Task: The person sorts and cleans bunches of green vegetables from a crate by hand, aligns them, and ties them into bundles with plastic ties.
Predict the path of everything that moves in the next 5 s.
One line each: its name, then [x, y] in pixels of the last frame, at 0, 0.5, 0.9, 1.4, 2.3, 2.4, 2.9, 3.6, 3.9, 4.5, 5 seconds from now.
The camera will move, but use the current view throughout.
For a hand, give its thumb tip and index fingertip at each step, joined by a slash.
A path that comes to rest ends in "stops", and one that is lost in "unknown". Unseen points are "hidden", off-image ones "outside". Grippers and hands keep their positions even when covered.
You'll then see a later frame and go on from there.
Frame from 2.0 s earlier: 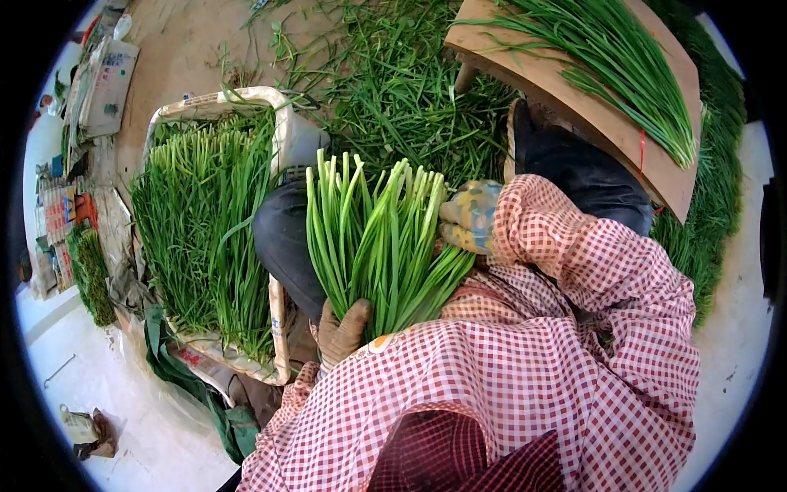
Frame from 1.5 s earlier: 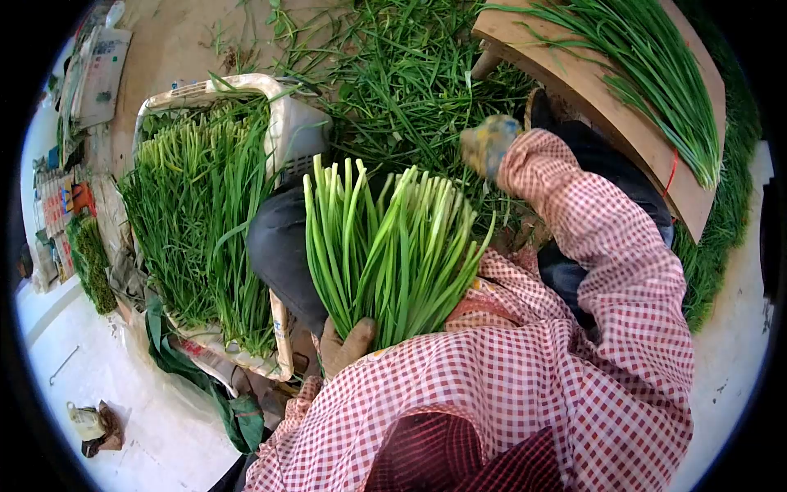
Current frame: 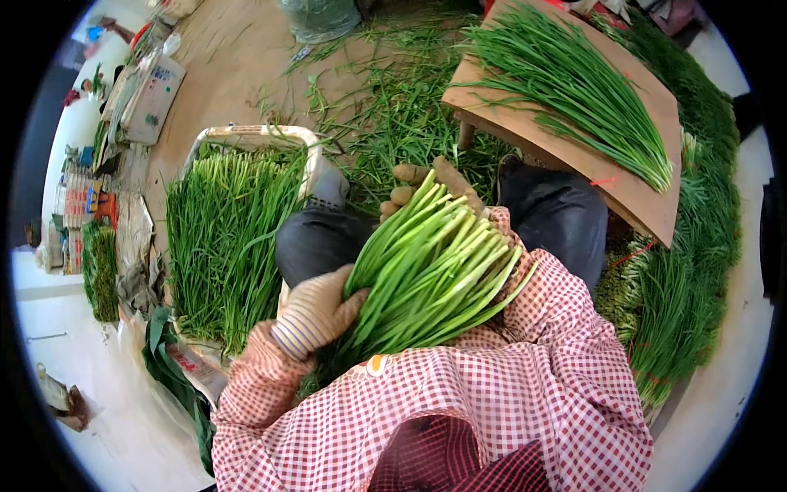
bunch of green garlic chives: [412, 280] [405, 268] [382, 283] [403, 268] [400, 119] [409, 123] [387, 176] [402, 112] [338, 88] [401, 56] [452, 91]
left hand: [361, 295]/[362, 267] [467, 309]/[452, 208] [418, 288]/[366, 187] [433, 271]/[397, 205] [318, 320]/[323, 295] [441, 401]/[467, 370] [484, 385]/[504, 360] [465, 329]/[499, 273] [306, 142]/[424, 78] [404, 90]/[465, 59] [482, 142]/[513, 132]
right hand: [444, 162]/[400, 171] [427, 166]/[401, 176] [489, 165]/[403, 176] [423, 211]/[408, 173] [413, 50]/[415, 34] [429, 42]/[429, 25] [433, 86]/[440, 57] [409, 33]/[416, 22] [428, 66]/[460, 45] [489, 127]/[515, 106] [517, 179]/[527, 140]

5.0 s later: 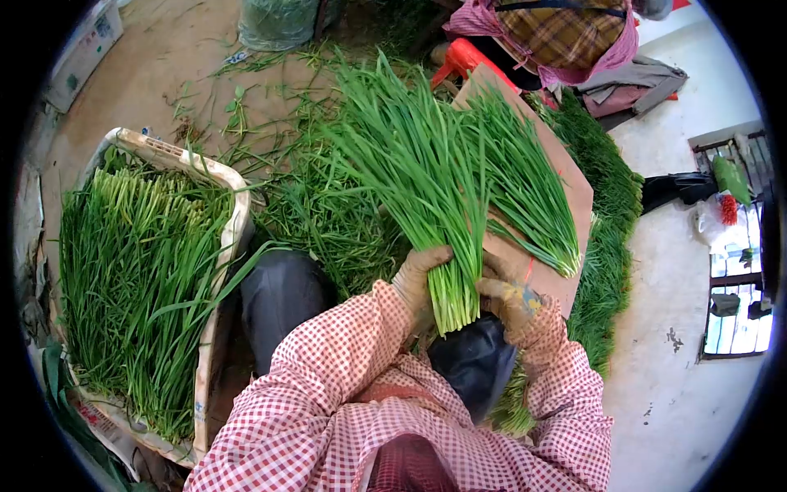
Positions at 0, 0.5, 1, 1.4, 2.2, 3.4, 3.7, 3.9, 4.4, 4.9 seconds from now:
bunch of green garlic chives: [424, 184] [420, 179] [427, 208] [435, 232] [445, 303] [458, 314] [383, 158] [366, 160] [392, 324] [532, 202]
left hand: [450, 252]/[473, 241] [451, 247]/[464, 229] [513, 316]/[513, 286] [512, 330]/[523, 310] [251, 198]/[235, 173] [416, 448]/[430, 434] [501, 420]/[518, 403] [532, 360]/[544, 337] [496, 372]/[496, 347] [489, 95]/[489, 104]
right hand: [474, 290]/[479, 245] [434, 297]/[465, 236] [491, 333]/[516, 275] [531, 312]/[505, 268] [504, 365]/[529, 336] [566, 307]/[538, 274] [537, 170]/[532, 102] [541, 197]/[549, 105] [494, 337]/[482, 330] [597, 239]/[578, 234]

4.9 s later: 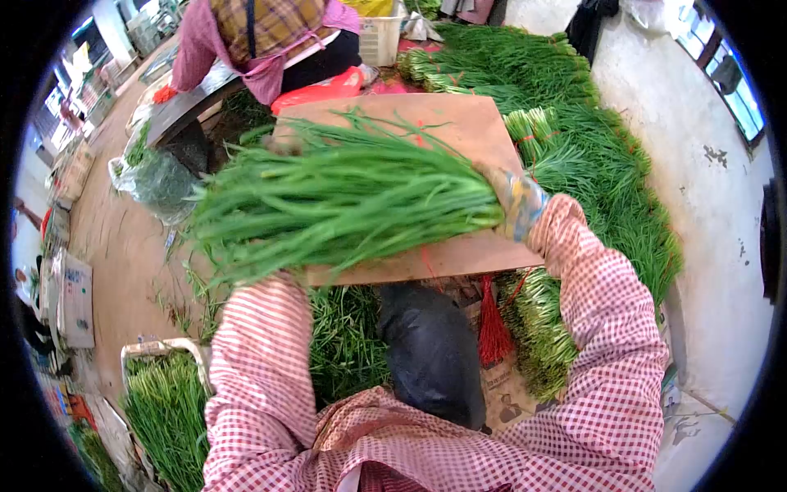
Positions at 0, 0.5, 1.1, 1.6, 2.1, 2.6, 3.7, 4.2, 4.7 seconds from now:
bunch of green garlic chives: [357, 203] [394, 190] [399, 183] [392, 182] [353, 188] [353, 195] [384, 196] [376, 183] [363, 188]
left hand: [244, 165]/[267, 159] [326, 143]/[312, 108] [456, 225]/[458, 157] [460, 226]/[455, 162] [463, 220]/[446, 162] [407, 249]/[415, 221] [403, 149]/[398, 116] [438, 224]/[441, 164] [440, 221]/[435, 162]
right hand: [471, 164]/[458, 174] [464, 193]/[460, 166] [481, 217]/[474, 166] [486, 163]/[506, 125] [465, 216]/[452, 158] [463, 214]/[450, 169] [465, 216]/[455, 167] [461, 218]/[453, 171] [399, 141]/[385, 127]

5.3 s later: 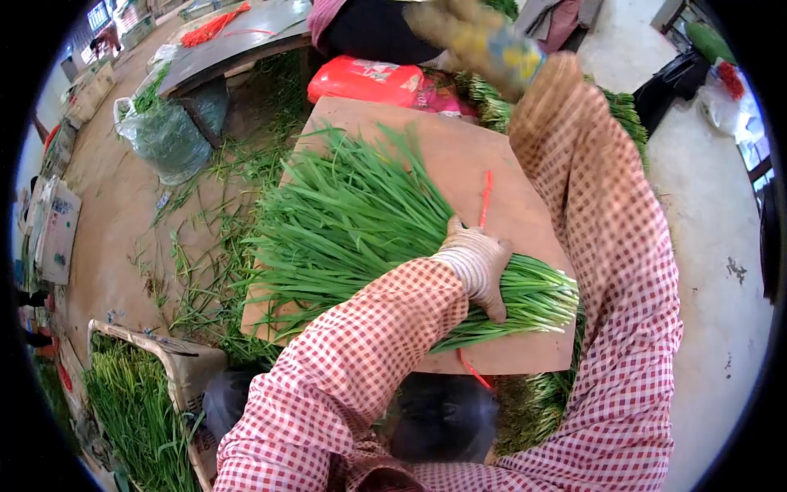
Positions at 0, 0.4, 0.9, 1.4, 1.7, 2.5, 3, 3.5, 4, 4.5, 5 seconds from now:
bunch of green garlic chives: [406, 252] [394, 245] [424, 260] [434, 268] [434, 268] [432, 267] [415, 254] [406, 249] [418, 252] [431, 252] [442, 260]
red plastic tie: [465, 359] [485, 212] [532, 241] [492, 258] [485, 248] [484, 340] [514, 306] [518, 288] [496, 284] [491, 289] [486, 295]
left hand: [494, 321]/[498, 253] [496, 316]/[498, 244] [500, 318]/[496, 246] [498, 313]/[512, 247] [498, 312]/[509, 249] [495, 310]/[505, 250] [496, 316]/[504, 250] [495, 317]/[510, 246] [493, 311]/[507, 244] [484, 332]/[516, 255] [483, 316]/[520, 250]
right hand: [427, 56]/[426, 43] [475, 184]/[491, 181] [553, 212]/[551, 211] [498, 347]/[491, 333] [471, 376]/[449, 359] [509, 385]/[510, 377] [537, 276]/[547, 246] [524, 259]/[521, 239] [494, 346]/[490, 340] [552, 262]/[546, 266] [463, 386]/[458, 378]

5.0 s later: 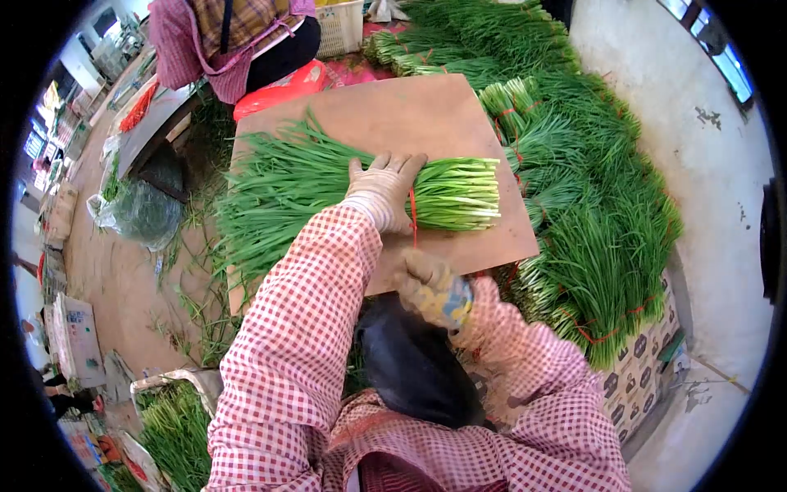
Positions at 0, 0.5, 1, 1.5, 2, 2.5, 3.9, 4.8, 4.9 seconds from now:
bunch of green garlic chives: [350, 194] [361, 201] [350, 212] [383, 234] [387, 80] [399, 49] [301, 234] [314, 232] [315, 233]
red plastic tie: [413, 212] [421, 215] [415, 225] [408, 280] [405, 257] hidden [373, 245] stops
left hand: [410, 228]/[419, 159] [377, 245]/[400, 175] [445, 320]/[430, 296] [441, 330]/[420, 292] [425, 297]/[378, 208] [403, 203]/[390, 151] [375, 252]/[368, 176] [369, 264]/[363, 188] [368, 267]/[364, 189]
right hand: [392, 288]/[389, 284] [450, 155]/[448, 158] [417, 243]/[419, 199] [434, 273]/[411, 272] [417, 286]/[398, 183] [381, 211]/[365, 144] [401, 247]/[395, 180] [429, 255]/[429, 254] [395, 294]/[399, 295]

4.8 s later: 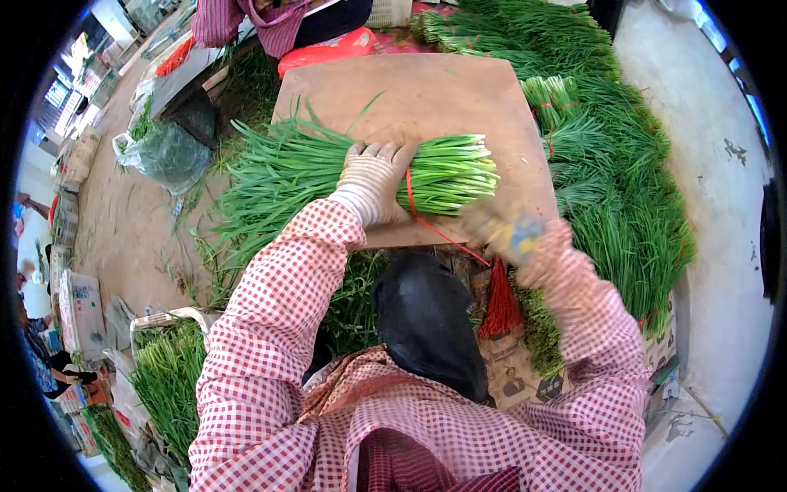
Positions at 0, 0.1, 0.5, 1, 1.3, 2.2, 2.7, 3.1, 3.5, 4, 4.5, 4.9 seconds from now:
bunch of green garlic chives: [357, 178] [357, 180] [358, 178] [360, 173] [363, 169] [190, 299] [207, 325] [240, 328] [242, 307] [236, 309] [207, 303] [224, 327]
red plastic tie: [409, 197] [409, 199] [413, 197] [418, 188] [421, 183] [147, 252] [118, 305] [141, 290] [143, 293] [146, 310] [131, 285] [156, 288]
left hand: [404, 217]/[410, 144] [403, 219]/[411, 145] [405, 211]/[413, 144] [417, 190]/[420, 131] [415, 199]/[418, 131] [139, 258]/[146, 175] [116, 331]/[120, 293] [136, 316]/[148, 279] [138, 302]/[155, 273] [147, 298]/[161, 277] [126, 293]/[138, 263] [151, 307]/[170, 266]
right hand: [467, 212]/[465, 214] [430, 244]/[431, 249] [433, 239]/[422, 227] [417, 164]/[411, 185] [428, 227]/[426, 243] [259, 357]/[210, 324] [439, 327]/[437, 318] [294, 372]/[296, 346] [385, 314]/[380, 307] [281, 379]/[253, 350] [304, 342]/[305, 311] [282, 361]/[290, 355]

